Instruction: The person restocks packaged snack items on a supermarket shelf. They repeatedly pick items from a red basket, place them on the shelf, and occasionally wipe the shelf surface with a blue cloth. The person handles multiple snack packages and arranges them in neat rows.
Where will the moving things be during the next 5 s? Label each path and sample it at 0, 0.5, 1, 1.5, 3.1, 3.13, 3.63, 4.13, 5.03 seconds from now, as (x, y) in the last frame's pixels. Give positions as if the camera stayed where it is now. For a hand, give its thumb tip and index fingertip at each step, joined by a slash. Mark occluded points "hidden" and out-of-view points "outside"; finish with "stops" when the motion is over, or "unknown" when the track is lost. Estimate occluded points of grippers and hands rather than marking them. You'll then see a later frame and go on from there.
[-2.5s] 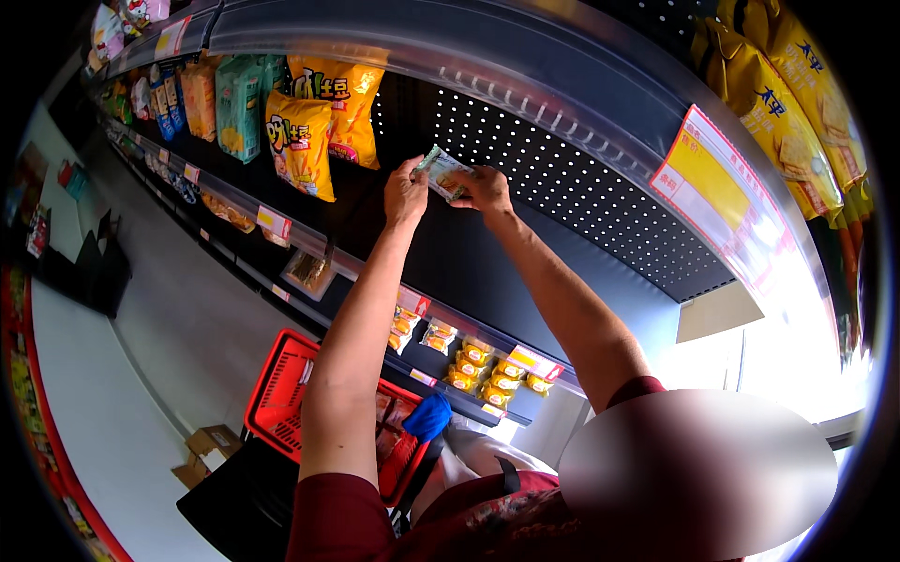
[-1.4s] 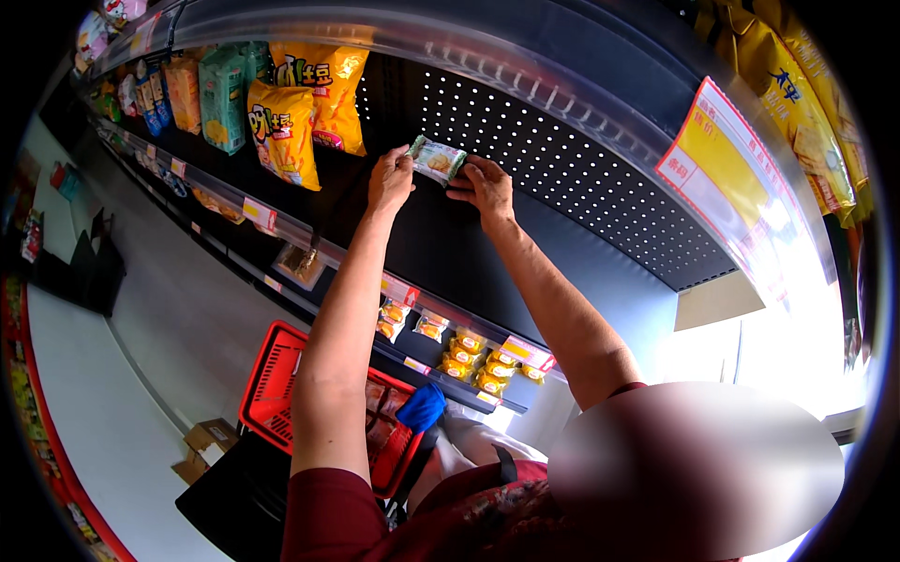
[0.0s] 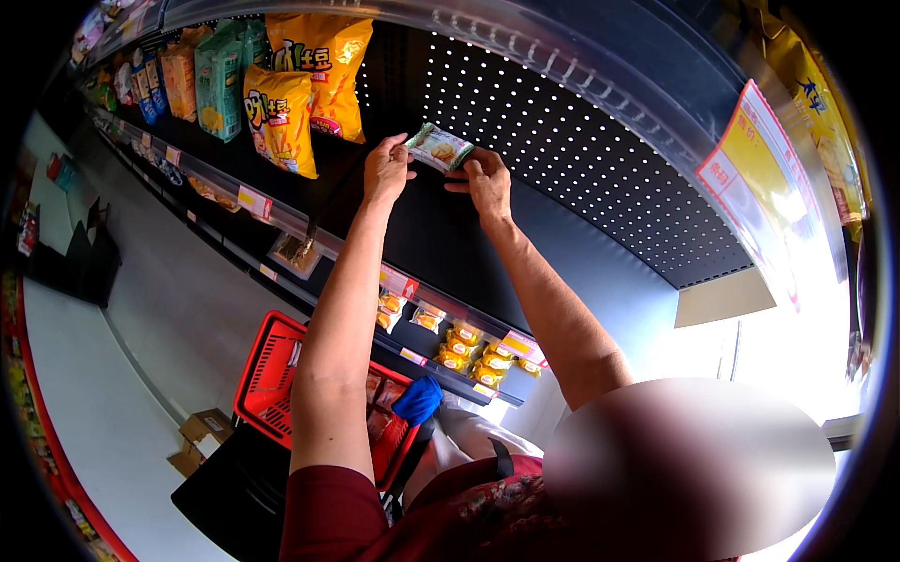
stack of pale green snack packets: hidden hidden hidden hidden (353, 385) (353, 386) (374, 371) (388, 334) (405, 201)
left hand: (406, 144)/(409, 134) (408, 147)/(410, 141) (385, 147)/(387, 134) (354, 398)/(361, 396) (363, 388)/(342, 378) (364, 390)/(344, 381) (372, 385)/(364, 373) (394, 355)/(384, 330) (390, 200)/(381, 176)
right hand: (468, 159)/(468, 151) (461, 160)/(469, 150) (474, 157)/(472, 151) (461, 185)/(452, 178) (441, 418)/(431, 411) (440, 418)/(430, 410) (385, 396)/(400, 385) (406, 358)/(409, 328) (415, 193)/(432, 185)

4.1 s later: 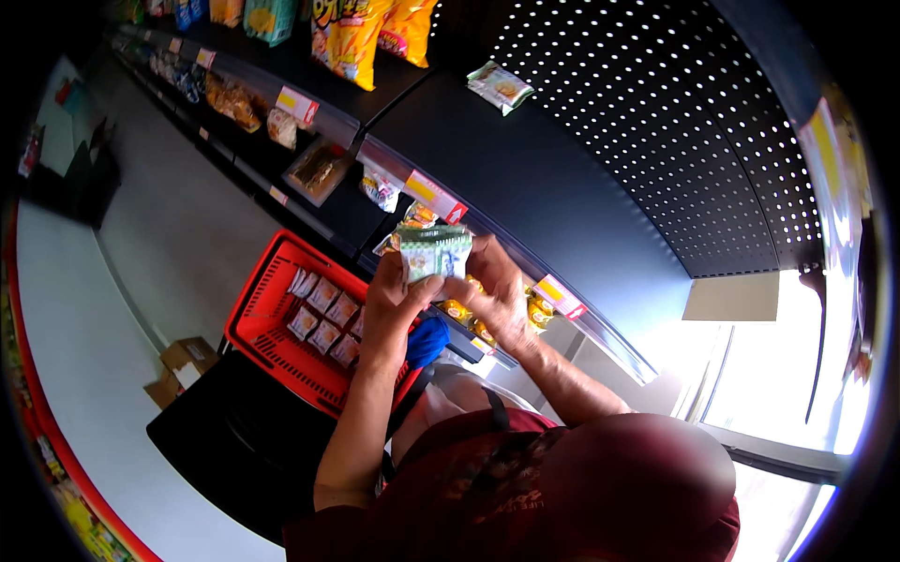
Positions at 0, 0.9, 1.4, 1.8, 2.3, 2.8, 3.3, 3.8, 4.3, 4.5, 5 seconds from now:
stack of pale green snack packets: (433, 254) (457, 130) (460, 128) (466, 115) (468, 112) stops
stack of pale green snack packets: (302, 282) (302, 282) (302, 282) (302, 282) (302, 282) (302, 282) (302, 282) (304, 280) (300, 290) (313, 295) (422, 255)
left hand: (436, 278)/(424, 252) (442, 127)/(435, 103) (444, 125)/(435, 99) (450, 110)/(442, 90) (446, 103)/(437, 85) (322, 238)/(325, 232) (315, 308)/(301, 303) (301, 288)/(294, 282) (307, 298)/(294, 293) (317, 310)/(309, 308) (422, 281)/(412, 248)
right hand: (447, 283)/(452, 254) (471, 124)/(484, 122) (485, 144)/(496, 130) (487, 133)/(493, 122) (498, 136)/(500, 124) (472, 225)/(479, 181) (481, 226)/(481, 182) (490, 226)/(485, 183) (486, 228)/(485, 185) (482, 230)/(480, 185) (460, 272)/(468, 199)

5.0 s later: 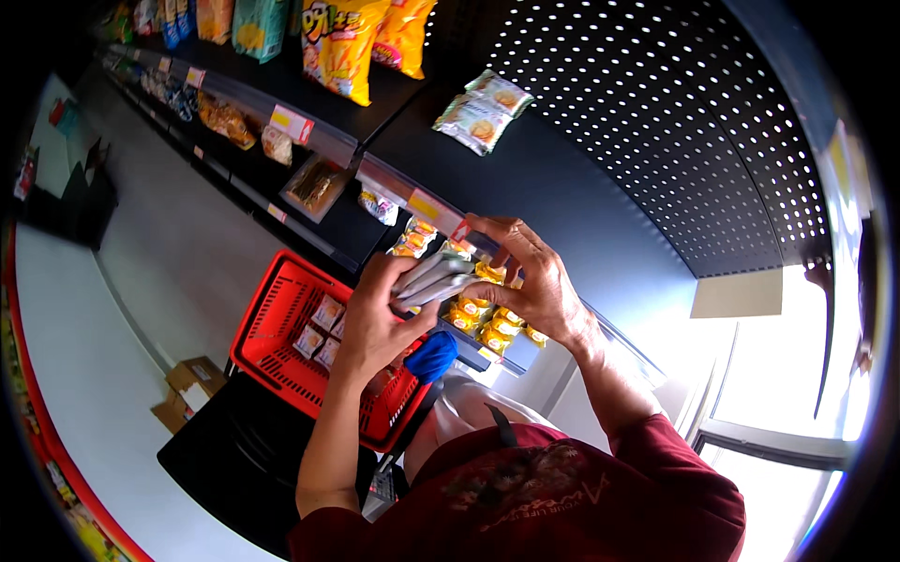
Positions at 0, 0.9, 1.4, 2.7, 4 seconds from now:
stack of pale green snack packets: (432, 280) (527, 212) (449, 156) (440, 162) (440, 162)
left hand: (431, 302)/(419, 269) (503, 226)/(500, 175) (425, 146)/(417, 123) (288, 240)/(294, 230) (382, 346)/(368, 339)
right hand: (470, 293)/(475, 218) (524, 234)/(537, 210) (456, 170)/(487, 166) (512, 242)/(520, 254) (464, 400)/(464, 397)

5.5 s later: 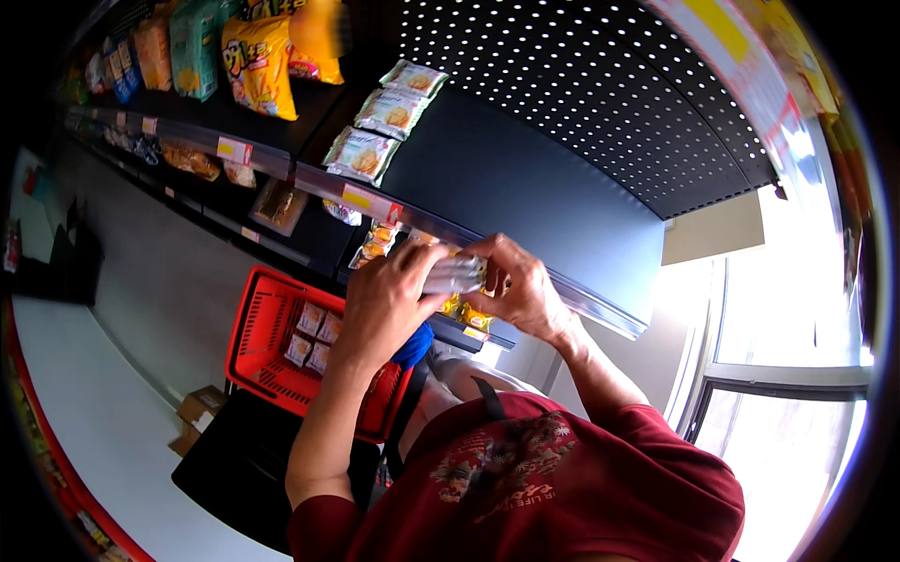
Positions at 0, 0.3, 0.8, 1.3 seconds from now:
stack of white snack packets: (454, 274) (495, 199) (492, 203) (493, 174)
left hand: (444, 294)/(441, 254) (472, 224)/(462, 163) (472, 213)/(476, 173) (477, 173)/(472, 160)
right hand: (471, 296)/(469, 256) (511, 225)/(527, 197) (503, 227)/(514, 191) (509, 192)/(529, 175)

